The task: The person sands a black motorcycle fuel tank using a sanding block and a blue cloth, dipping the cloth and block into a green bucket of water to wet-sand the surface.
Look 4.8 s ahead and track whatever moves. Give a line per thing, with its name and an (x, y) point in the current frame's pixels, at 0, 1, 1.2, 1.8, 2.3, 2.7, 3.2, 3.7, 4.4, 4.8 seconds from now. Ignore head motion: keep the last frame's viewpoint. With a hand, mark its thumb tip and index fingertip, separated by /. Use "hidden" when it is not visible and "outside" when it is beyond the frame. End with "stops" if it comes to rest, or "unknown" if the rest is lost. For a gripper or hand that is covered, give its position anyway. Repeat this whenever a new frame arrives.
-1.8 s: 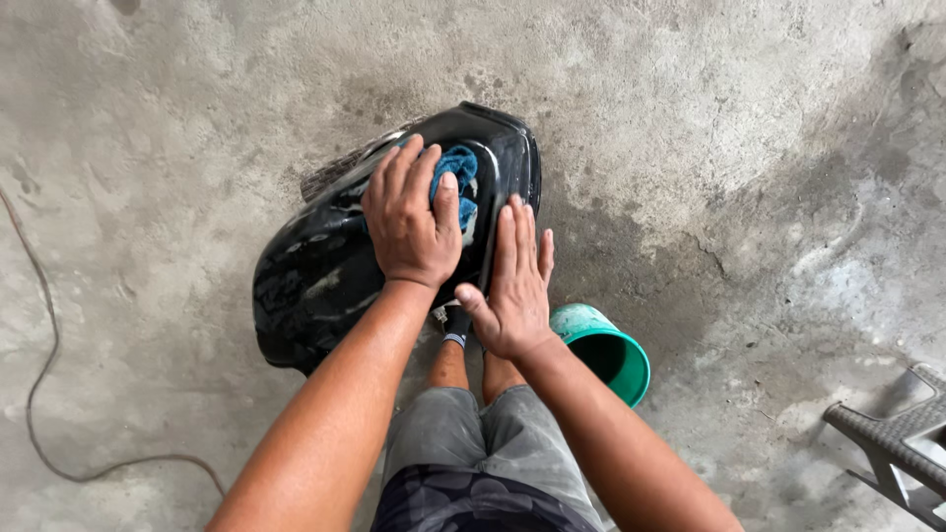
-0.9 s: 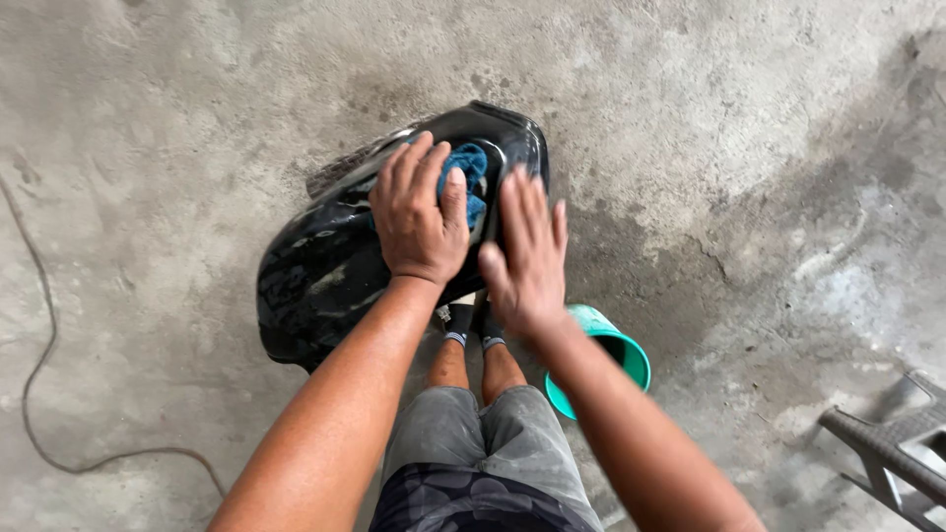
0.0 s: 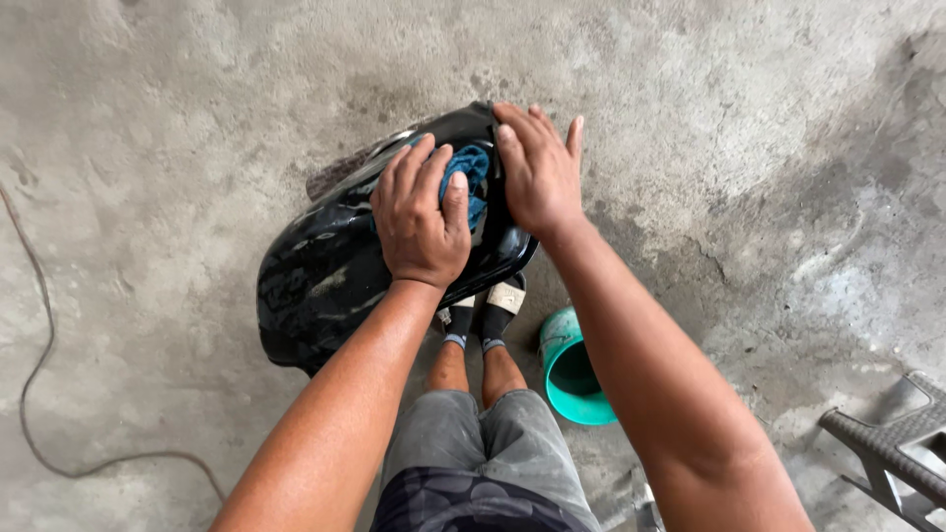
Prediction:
dark gray sanding block: hidden hidden (491, 129) (520, 157) (522, 148) (529, 193) (524, 202) (522, 214) (519, 163) (519, 199)
right hand: (508, 137)/(501, 109) (488, 214)/(493, 166) (498, 141)/(498, 108) (530, 170)/(531, 131) (533, 151)/(534, 117) (540, 190)/(545, 149) (536, 197)/(541, 156) (533, 212)/(541, 171) (534, 160)/(535, 123) (534, 186)/(542, 144)

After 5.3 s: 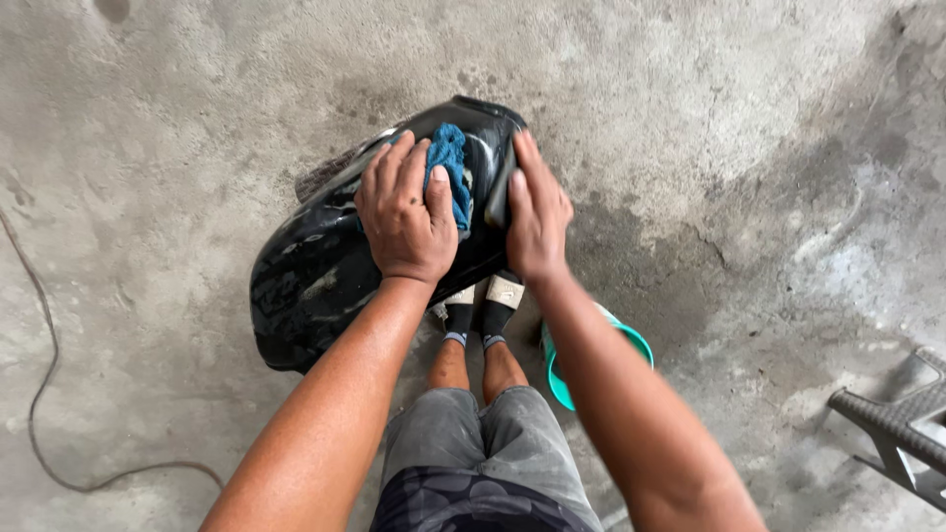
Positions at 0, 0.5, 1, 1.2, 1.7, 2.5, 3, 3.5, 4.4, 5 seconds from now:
blue cloth: (451, 167) (449, 166) (450, 165) (449, 167) (446, 166) (453, 171) (451, 172) (437, 159) (509, 182) (484, 264)
dark gray sanding block: (504, 186) (502, 182) (504, 197) (493, 200) (484, 168) (483, 224) (479, 219) (481, 219) (531, 252) (562, 320)
left hand: (439, 169)/(425, 143) (437, 169)/(423, 143) (439, 167)/(425, 141) (437, 166)/(422, 142) (435, 167)/(421, 141) (437, 168)/(426, 143) (428, 164)/(423, 143) (416, 158)/(408, 139) (526, 231)/(528, 209) (483, 316)/(501, 292)
right hand: (520, 176)/(525, 134) (519, 167)/(525, 127) (518, 188)/(524, 146) (506, 194)/(516, 151) (499, 156)/(505, 118) (496, 217)/(518, 170) (481, 217)/(502, 165) (485, 215)/(504, 167) (513, 254)/(541, 222) (554, 318)/(579, 275)

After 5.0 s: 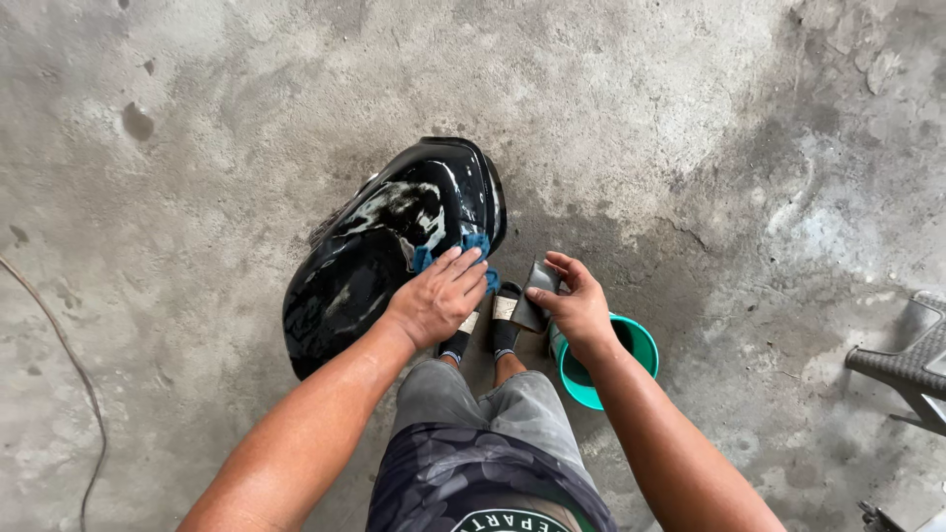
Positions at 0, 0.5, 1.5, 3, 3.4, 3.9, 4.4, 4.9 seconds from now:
blue cloth: (463, 256) (441, 323) (554, 387) hidden (570, 364) (692, 438) (772, 520) outside
dark gray sanding block: (538, 294) (537, 315) (603, 402) (581, 352) (580, 347) (669, 406) (728, 496) (741, 525)
left hand: (470, 297)/(481, 276) (434, 318)/(435, 307) (559, 388)/(557, 376) (577, 354)/(579, 351) (576, 349)/(578, 344) (646, 413)/(651, 412) (736, 509)/(742, 503) (727, 531)/(732, 519)
right hand: (530, 292)/(546, 256) (531, 314)/(541, 273) (610, 400)/(621, 366) (588, 352)/(605, 339) (561, 362)/(562, 360) (686, 437)/(694, 434) (803, 518)/(821, 505) (819, 529)/(834, 524)

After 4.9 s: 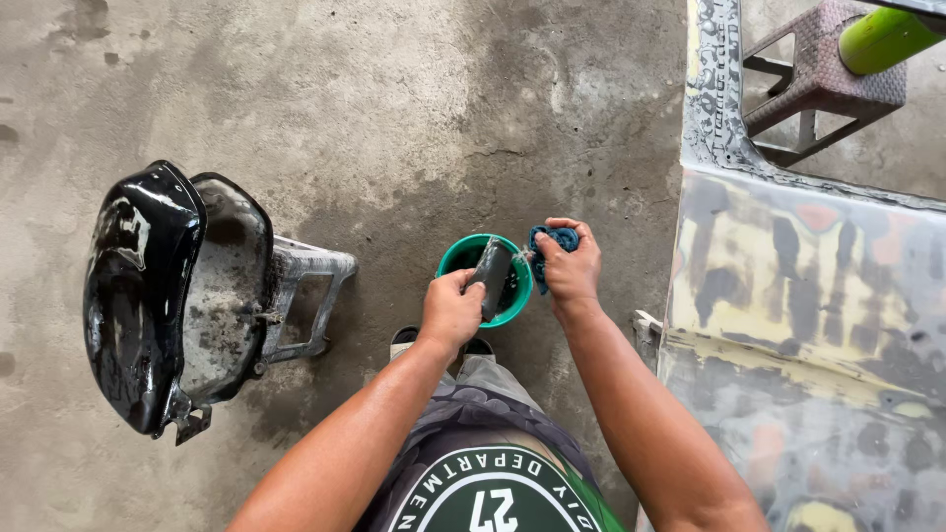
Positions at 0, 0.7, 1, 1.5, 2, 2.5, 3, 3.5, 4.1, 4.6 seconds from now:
blue cloth: (553, 248) (520, 255) (530, 252) (421, 246) (235, 217) (109, 184) (99, 190) (130, 206) (153, 215) (135, 253)
dark gray sanding block: (492, 275) (512, 307) (505, 301) (406, 279) (154, 265) (92, 227) (84, 228) (88, 231) (107, 206) (125, 251)
left hand: (480, 285)/(489, 277) (510, 286)/(521, 292) (498, 299)/(506, 294) (406, 289)/(408, 279) (154, 278)/(155, 269) (88, 243)/(85, 237) (83, 238)/(78, 237) (81, 240)/(80, 238) (112, 224)/(101, 215) (125, 251)/(107, 266)
right hand: (535, 234)/(546, 225) (494, 236)/(509, 248) (496, 254)/(519, 253) (417, 243)/(417, 213) (224, 207)/(225, 186) (128, 215)/(102, 181) (101, 185)/(100, 180) (160, 216)/(126, 213) (143, 183)/(144, 196) (128, 243)/(117, 236)

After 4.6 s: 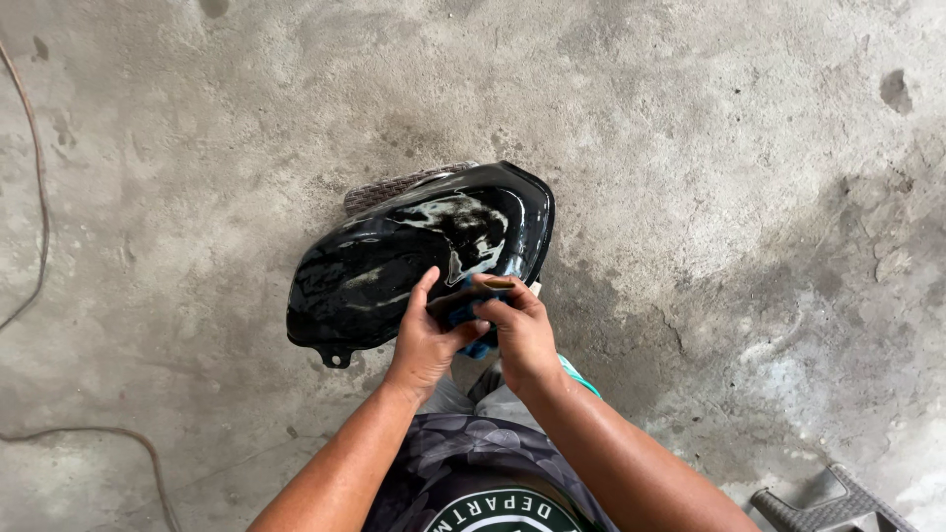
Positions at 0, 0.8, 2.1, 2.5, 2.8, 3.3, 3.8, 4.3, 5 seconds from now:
blue cloth: (475, 313) (467, 213) (468, 196) (474, 194) (471, 195) (469, 201) (416, 211) (376, 240) (326, 287)
dark gray sanding block: (470, 301) (529, 238) (505, 196) (516, 225) (520, 201) (495, 205) (471, 209) (433, 237) (382, 274)
left hand: (477, 322)/(438, 269) (469, 205)/(459, 182) (479, 193)/(463, 171) (480, 194)/(466, 172) (478, 189)/(464, 169) (474, 194)/(464, 177) (414, 204)/(401, 194) (375, 242)/(355, 232) (341, 310)/(334, 279)
right hand: (481, 302)/(480, 281) (537, 230)/(548, 212) (507, 175)/(499, 158) (510, 255)/(511, 219) (526, 212)/(531, 176) (501, 194)/(500, 162) (465, 206)/(468, 167) (448, 228)/(450, 186) (366, 320)/(371, 278)

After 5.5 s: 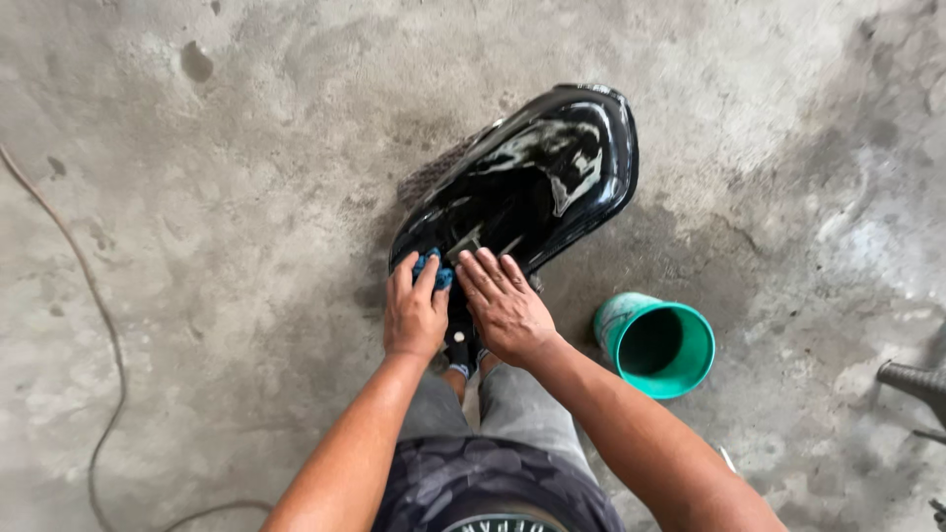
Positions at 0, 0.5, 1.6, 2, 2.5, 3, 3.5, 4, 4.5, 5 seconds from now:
blue cloth: (433, 270) (435, 280) (426, 281) (422, 281) (522, 222) (521, 226) (513, 232) stops
dark gray sanding block: (476, 263) (479, 229) (471, 247) (467, 236) (502, 190) (475, 209) (516, 182) (518, 184) (523, 183) (525, 182)
left hand: (445, 292)/(434, 258) (438, 286)/(437, 257) (462, 249)/(470, 243) (457, 237)/(460, 232) (481, 197)/(504, 173) (439, 240)/(471, 223) (474, 210)/(515, 202) stops
right hand: (488, 304)/(472, 257) (464, 275)/(469, 231) (441, 269)/(495, 237) (428, 273)/(494, 256) (517, 213)/(552, 196) (517, 221)/(543, 206) (509, 233)/(537, 218) stops

